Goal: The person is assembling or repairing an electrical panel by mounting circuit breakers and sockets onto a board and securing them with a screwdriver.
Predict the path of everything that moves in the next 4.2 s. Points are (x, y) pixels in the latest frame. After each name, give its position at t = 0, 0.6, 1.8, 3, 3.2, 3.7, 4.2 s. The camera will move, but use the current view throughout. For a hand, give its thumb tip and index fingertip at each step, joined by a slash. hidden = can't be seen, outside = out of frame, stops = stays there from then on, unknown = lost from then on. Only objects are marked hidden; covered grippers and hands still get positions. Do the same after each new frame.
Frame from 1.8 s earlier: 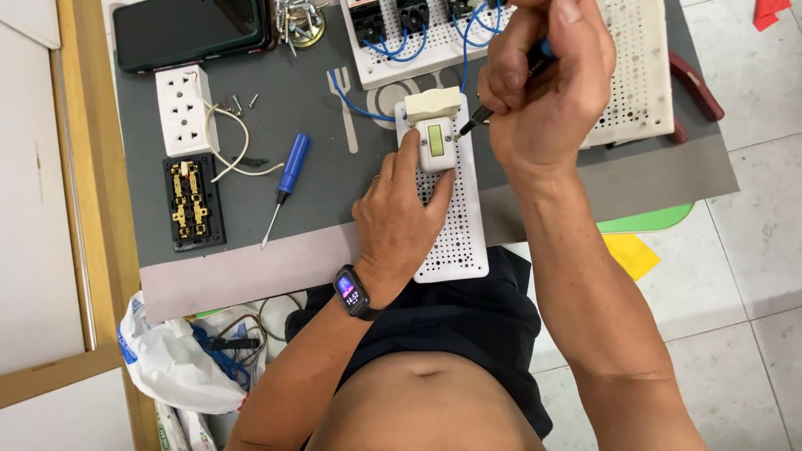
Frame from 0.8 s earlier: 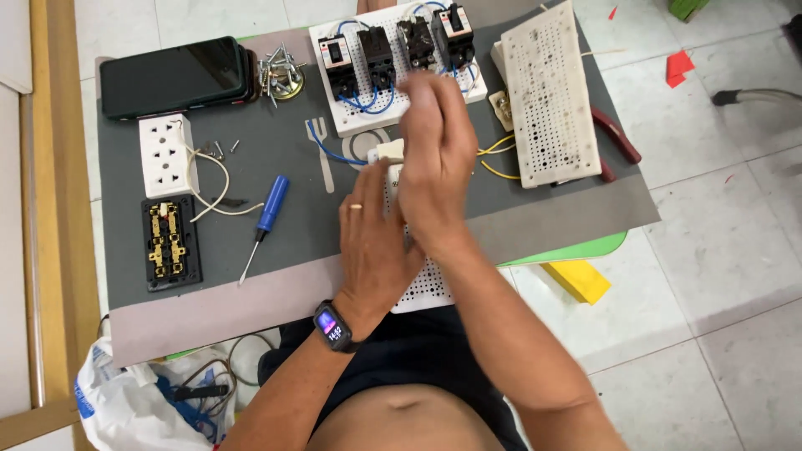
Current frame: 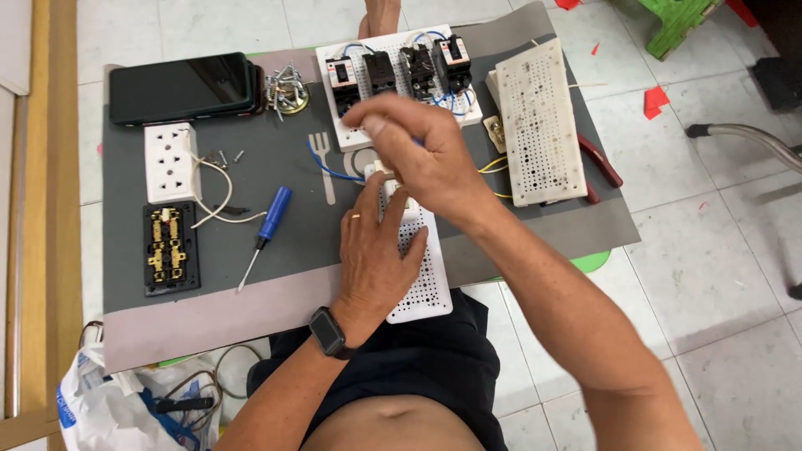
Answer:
black precision screwdriver with blue cap: hidden (412, 185) hidden hidden (417, 162) (411, 185) hidden
right hand: (374, 123)/(350, 117) (416, 144)/(400, 128) (414, 159)/(376, 137) (410, 160)/(374, 132) (420, 156)/(379, 134) (408, 155)/(377, 133) (409, 157)/(377, 134)

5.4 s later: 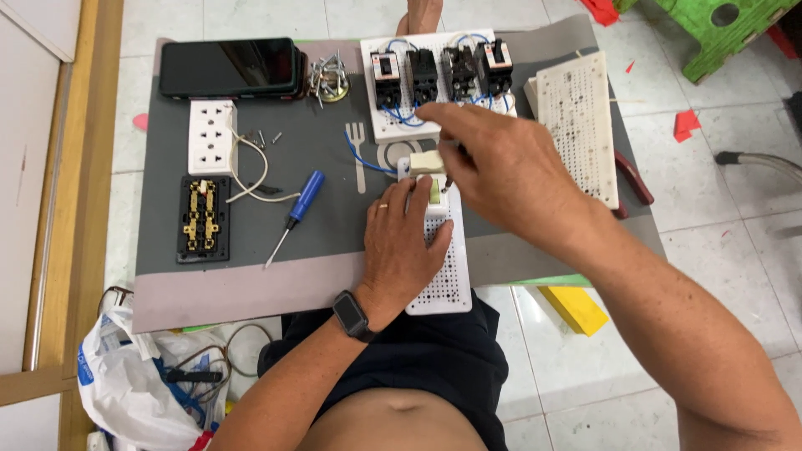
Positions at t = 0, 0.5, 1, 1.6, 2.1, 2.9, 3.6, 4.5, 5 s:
black precision screwdriver with blue cap: (450, 175) (461, 159) (444, 162) (418, 181) (427, 154) hidden hidden hidden hidden
right hand: (454, 149)/(421, 108) (469, 147)/(430, 105) (444, 143)/(421, 112) (408, 128)/(396, 116) (401, 134)/(386, 135) (433, 90)/(401, 91) (416, 111)/(386, 133) (428, 137)/(428, 128) (424, 153)/(397, 133)

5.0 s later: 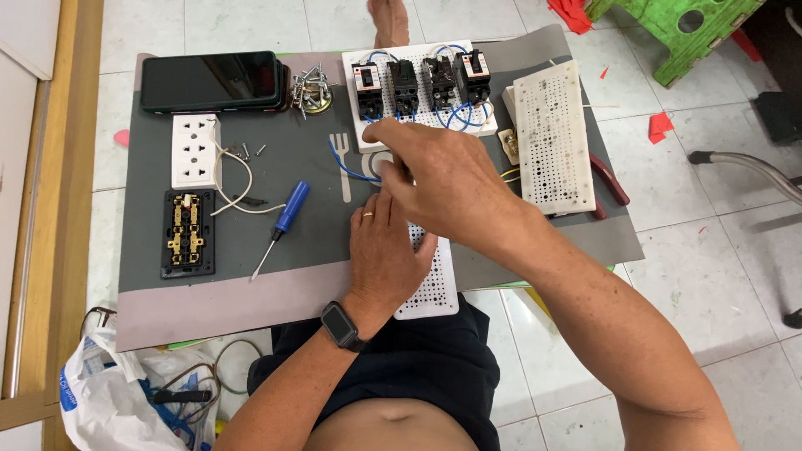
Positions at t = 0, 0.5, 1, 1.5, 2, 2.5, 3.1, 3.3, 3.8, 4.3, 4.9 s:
black precision screwdriver with blue cap: hidden hidden hidden hidden hidden hidden hidden hidden hidden (436, 163) (467, 259)
white switch with green rocker: hidden hidden hidden hidden hidden hidden hidden hidden (408, 206) (412, 191) (408, 188)
left hand: (433, 226)/(406, 183) (433, 226)/(408, 185) (433, 228)/(407, 185) (435, 228)/(407, 184) (434, 227)/(408, 183) (433, 228)/(406, 183) (427, 205)/(396, 203) (423, 205)/(395, 207) (423, 205)/(396, 202) (416, 208)/(402, 167) (424, 204)/(404, 179)
right hand: (400, 159)/(373, 141) (409, 161)/(378, 132) (401, 154)/(384, 137) (399, 164)/(391, 146) (403, 165)/(382, 140) (399, 162)/(389, 138) (395, 163)/(385, 138) (406, 164)/(383, 134) (406, 157)/(390, 132) (418, 165)/(396, 113) (465, 202)/(460, 191)

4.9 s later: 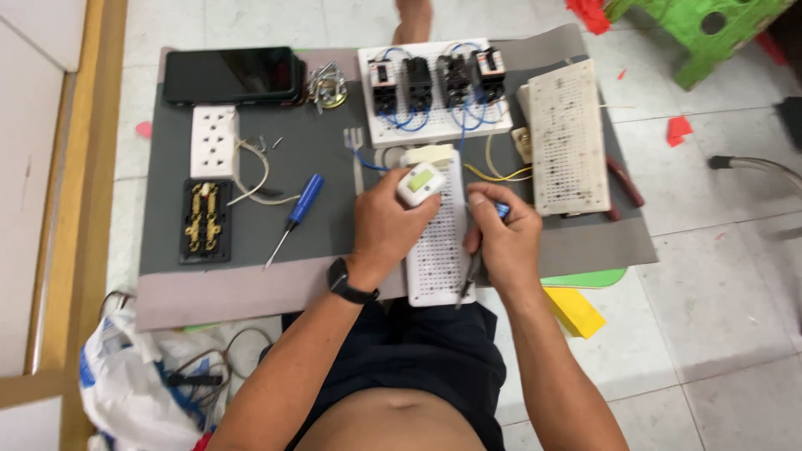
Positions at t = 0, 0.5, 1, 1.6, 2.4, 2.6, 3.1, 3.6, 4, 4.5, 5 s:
black precision screwdriver with blue cap: (479, 254) (455, 266) (470, 252) (452, 254) (473, 250) (489, 212) (474, 166) (467, 174) (446, 171) (422, 167) (437, 176)
white switch with green rocker: (421, 183) (366, 137) (257, 122) (241, 128) stops
cream fuse cover: (429, 154) (429, 154) (429, 154) (414, 160) (234, 139) (233, 169) stops
cream fuse base with brass contacts and blue wires: (434, 163) (434, 163) (434, 163) (434, 163) (434, 163) (434, 163) (433, 183) (432, 188) (422, 192) (407, 199) (409, 202)
small white perforated board: (439, 228) (405, 235) (418, 222) (411, 229) (411, 226) (411, 226) (440, 248) (439, 257) (439, 264) (425, 266) (426, 272)
left hand: (436, 199)/(417, 174) (399, 159)/(376, 126) (271, 128)/(214, 114) (423, 171)/(414, 151) (270, 136)/(238, 120) (374, 184)/(351, 143) (417, 208)/(413, 187) (417, 212)/(411, 192) (416, 212)/(412, 195) (414, 214)/(408, 197) (417, 217)/(409, 204)
right hand: (478, 198)/(473, 186) (413, 243)/(419, 218) (442, 227)/(443, 216) (417, 237)/(419, 220) (460, 210)/(452, 200) (513, 163)/(500, 148) (531, 115)/(476, 160) (503, 131)/(458, 159) (438, 119)/(414, 138) (437, 97)/(404, 129) (472, 96)/(440, 122)

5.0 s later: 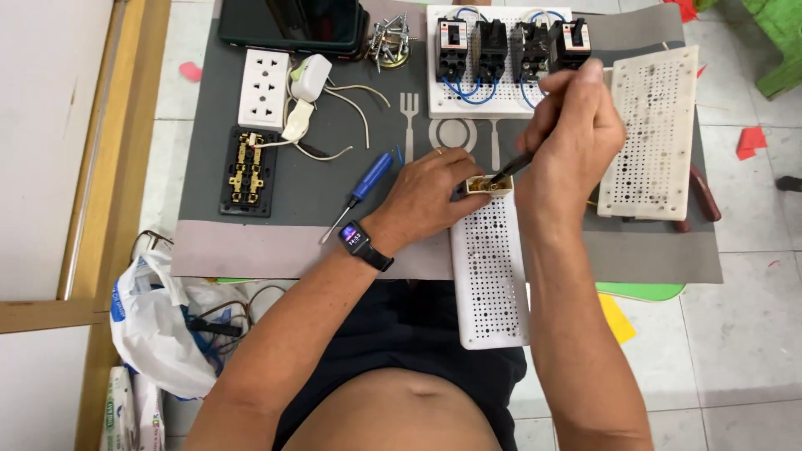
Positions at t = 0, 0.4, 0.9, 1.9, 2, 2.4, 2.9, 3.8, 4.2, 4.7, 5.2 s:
black precision screwdriver with blue cap: (524, 159) hidden hidden (504, 150) (513, 147) hidden hidden (512, 155) (514, 157) (515, 165) (567, 211)
cream fuse base with brass contacts and blue wires: (489, 185) (493, 185) (510, 181) (468, 180) (474, 178) (503, 182) (491, 182) (488, 180) (493, 179) (492, 177) (490, 168)
small white perforated board: (489, 263) (495, 264) (497, 260) (482, 254) (484, 252) (494, 263) (485, 259) (482, 257) (482, 258) (477, 255) (471, 246)
left hand: (482, 199)/(476, 183) (481, 197)/(483, 174) (485, 194)/(487, 170) (475, 191)/(475, 171) (476, 191)/(476, 171) (477, 195)/(490, 167) (474, 194)/(478, 170) (471, 196)/(478, 169) (473, 194)/(480, 166) (468, 192)/(479, 166) (464, 179)/(478, 152)
right hand: (593, 69)/(540, 96) (541, 67)/(491, 131) (515, 66)/(487, 117) (516, 136)/(502, 94) (502, 134)/(505, 100) (514, 138)/(498, 101) (506, 150)/(489, 107) (514, 136)/(502, 93) (517, 152)/(496, 92) (512, 157)/(519, 106) (583, 211)/(587, 209)

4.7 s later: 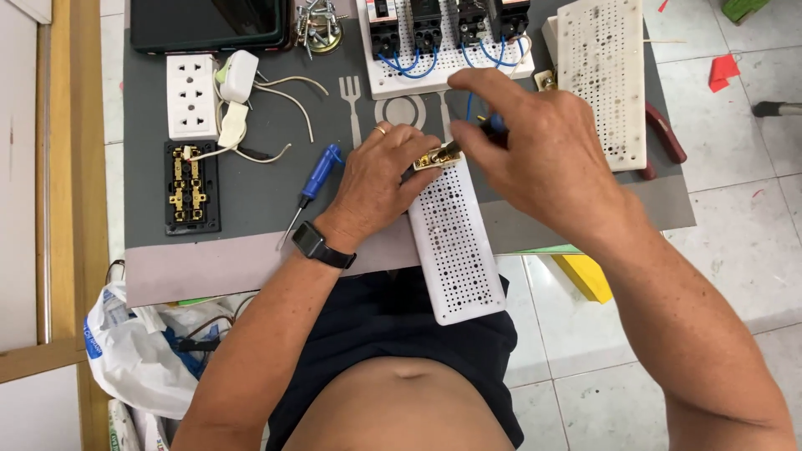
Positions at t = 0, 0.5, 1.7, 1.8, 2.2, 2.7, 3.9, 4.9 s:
black precision screwdriver with blue cap: (466, 139) (535, 177) (468, 211) (468, 211) (469, 209) (469, 210) (537, 158) (514, 210)
cream fuse base with brass contacts and blue wires: (436, 158) (428, 150) outside (186, 38) (218, 79) (207, 78) hidden hidden
small white perforated board: (452, 236) (445, 227) (458, 227) (458, 227) (458, 227) (458, 227) (184, 123) (177, 146)
left hand: (433, 172)/(439, 143) (427, 159)/(436, 129) (190, 3)/outside (193, 50)/(182, 3) (221, 89)/(221, 49) (229, 100)/(192, 46) (171, 229)/(194, 200) (310, 204)/(303, 160)
right hand: (463, 131)/(457, 75) (550, 175)/(555, 172) (487, 200)/(483, 200) (488, 201)/(483, 201) (490, 198)/(487, 200) (489, 200)/(486, 197) (586, 175)/(565, 162) (577, 186)/(536, 194)

